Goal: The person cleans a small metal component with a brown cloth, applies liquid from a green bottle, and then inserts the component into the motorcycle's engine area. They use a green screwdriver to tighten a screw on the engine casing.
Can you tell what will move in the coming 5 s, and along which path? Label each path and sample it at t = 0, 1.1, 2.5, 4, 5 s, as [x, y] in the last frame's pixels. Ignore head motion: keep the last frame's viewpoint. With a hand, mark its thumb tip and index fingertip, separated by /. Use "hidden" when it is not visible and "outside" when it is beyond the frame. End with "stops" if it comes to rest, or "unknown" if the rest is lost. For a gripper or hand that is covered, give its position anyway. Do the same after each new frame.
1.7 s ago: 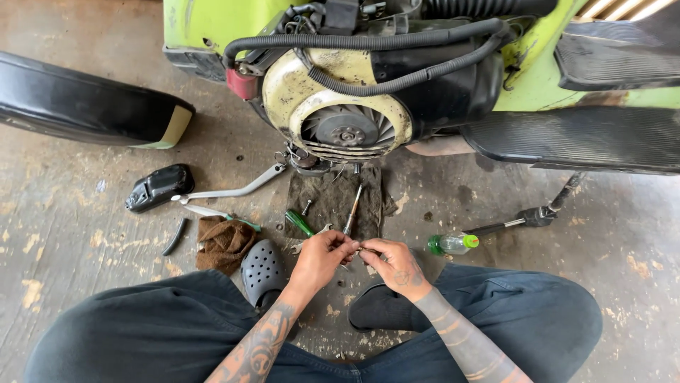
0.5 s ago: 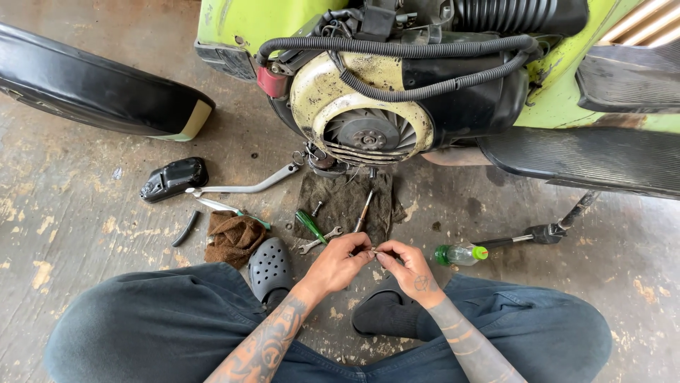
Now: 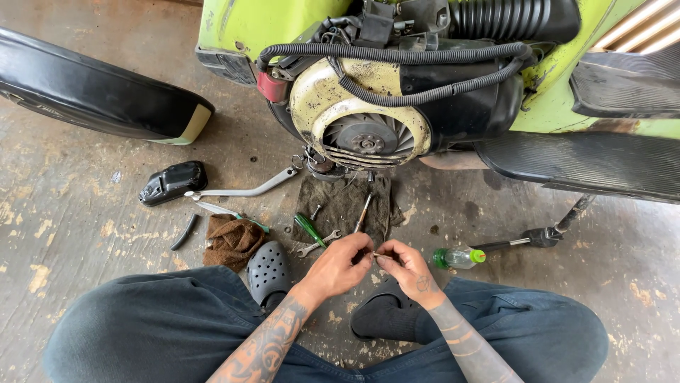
small brass metal component: [376, 255] [377, 249] [389, 261] [385, 256] hidden
brown cloth: [234, 243] [234, 243] [234, 243] [312, 224] [381, 281]
left hand: [368, 259]/[369, 257] [370, 246]/[369, 243] [391, 267]/[388, 259] [306, 216]/[307, 216] [370, 265]/[367, 261]
right hand: [376, 259]/[375, 258] [377, 256]/[378, 248] [383, 261]/[381, 252] [387, 261]/[381, 258] [390, 257]/[384, 259]

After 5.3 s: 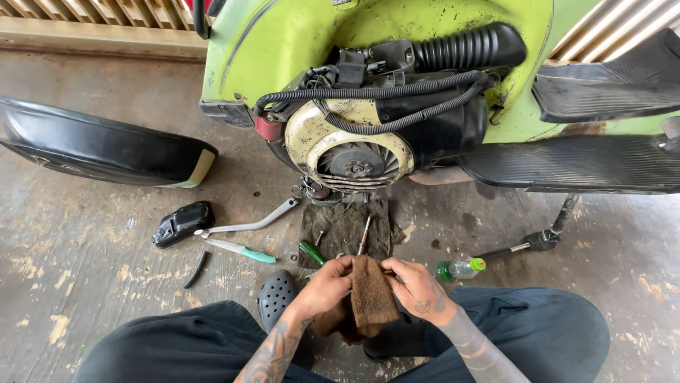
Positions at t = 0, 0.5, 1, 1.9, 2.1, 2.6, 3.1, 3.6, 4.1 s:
brown cloth: [364, 299] [362, 281] [363, 285] [364, 288] [368, 288] stops
left hand: [362, 275]/[373, 268] [350, 271]/[363, 262] [351, 273]/[358, 271] [356, 280]/[363, 278] [364, 282]/[362, 283] [361, 270]/[367, 273] [364, 271]/[366, 278] [365, 276]/[370, 280] [363, 288]/[362, 285]
right hand: [389, 280]/[381, 270] [382, 282]/[373, 272] [382, 280]/[382, 275] [385, 273]/[368, 275] [380, 271]/[380, 288] [379, 269]/[378, 283] [384, 272]/[375, 274] [381, 271]/[373, 282] [386, 276]/[373, 276]

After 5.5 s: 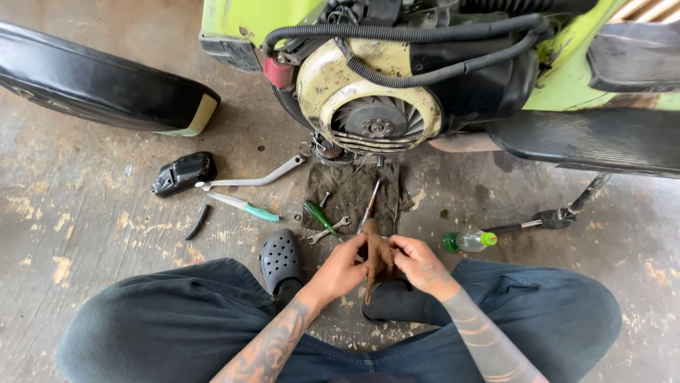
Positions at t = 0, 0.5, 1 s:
small brass metal component: hidden [398, 237] [495, 170]
brown cloth: [376, 255] [371, 259] [348, 216]
left hand: [374, 262]/[378, 250] [367, 241]/[369, 248] [379, 238]/[385, 233]
right hand: [391, 251]/[381, 254] [399, 242]/[395, 240] [504, 179]/[495, 160]

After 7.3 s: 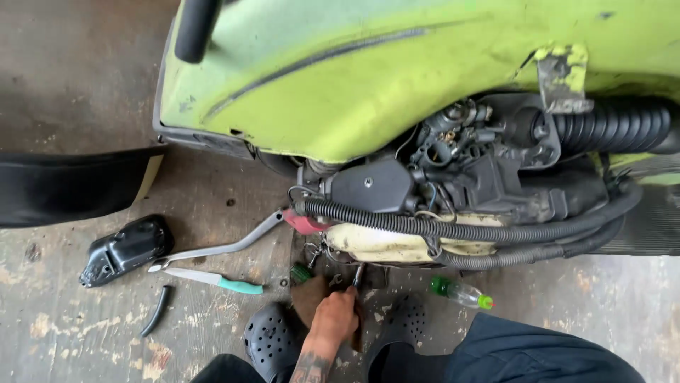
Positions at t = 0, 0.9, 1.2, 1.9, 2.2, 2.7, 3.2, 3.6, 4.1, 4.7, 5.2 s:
brown cloth: [309, 300] [325, 308] [324, 317] [329, 310] [310, 304] stops
green-handled screwdriver: [302, 274] [302, 274] [309, 264] [394, 309] outside hidden outside outside outside outside outside
left hand: [350, 313]/[352, 303] [324, 339]/[318, 342] [309, 340]/[311, 336] [300, 290]/[300, 292] [365, 342]/[356, 311] unknown

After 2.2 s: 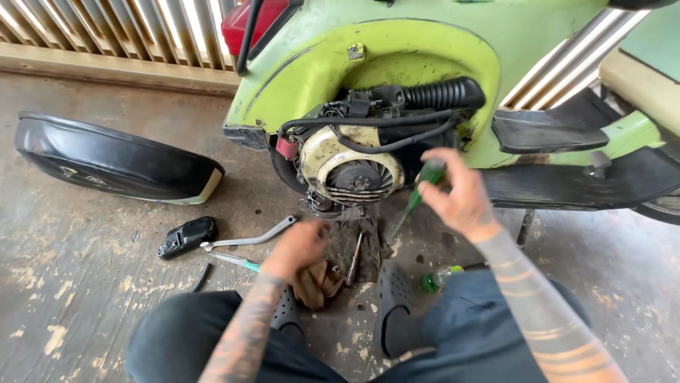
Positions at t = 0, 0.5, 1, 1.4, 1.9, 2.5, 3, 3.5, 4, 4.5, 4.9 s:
green-handled screwdriver: [421, 188] [430, 3] outside [349, 1] outside [353, 4] outside outside outside outside [356, 4]
left hand: [325, 244]/[323, 230] [330, 50]/[332, 32] [351, 36]/[354, 16] [342, 61]/[345, 54] [342, 64]/[347, 52] [342, 66]/[348, 56] [340, 66]/[346, 58] [340, 65]/[345, 55] [342, 54]/[337, 51] [344, 54]/[341, 42] [346, 54]/[340, 43]
right hand: [420, 186]/[421, 157] [437, 4]/outside outside [371, 22]/outside [366, 32]/outside [362, 33]/outside [355, 15]/outside [355, 12]/outside [361, 16]/outside [370, 14]/outside [366, 4]/[375, 6]

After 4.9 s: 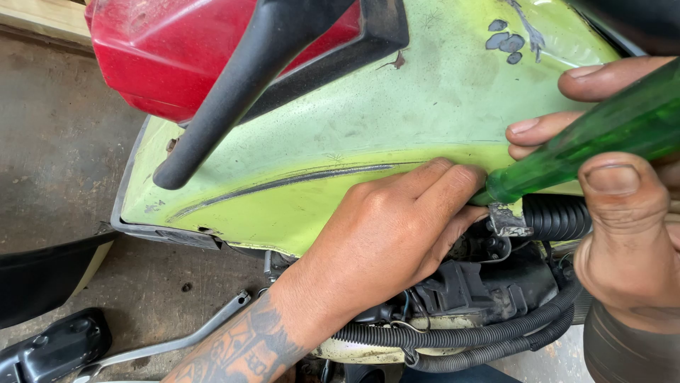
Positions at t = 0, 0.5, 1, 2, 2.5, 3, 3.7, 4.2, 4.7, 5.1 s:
green-handled screwdriver: [584, 140] [585, 137] [575, 102] [589, 134] [591, 127] [586, 117] [580, 111] [574, 121] [571, 145] [566, 131]
left hand: [470, 215]/[464, 187] [474, 212]/[469, 184] [462, 205]/[452, 185] [479, 207]/[470, 185] [483, 204]/[472, 183] [480, 201]/[473, 179] [470, 198]/[468, 177] [468, 198]/[464, 176] [470, 200]/[470, 179] [468, 196]/[465, 172]
right hand: [614, 149]/[573, 98] [626, 143]/[575, 86] [562, 128]/outside [627, 149]/[535, 138] [637, 142]/[539, 113] [628, 129]/[527, 123] [602, 124]/[574, 113] [600, 116]/[566, 121] [630, 133]/[586, 121] [619, 121]/[574, 105]

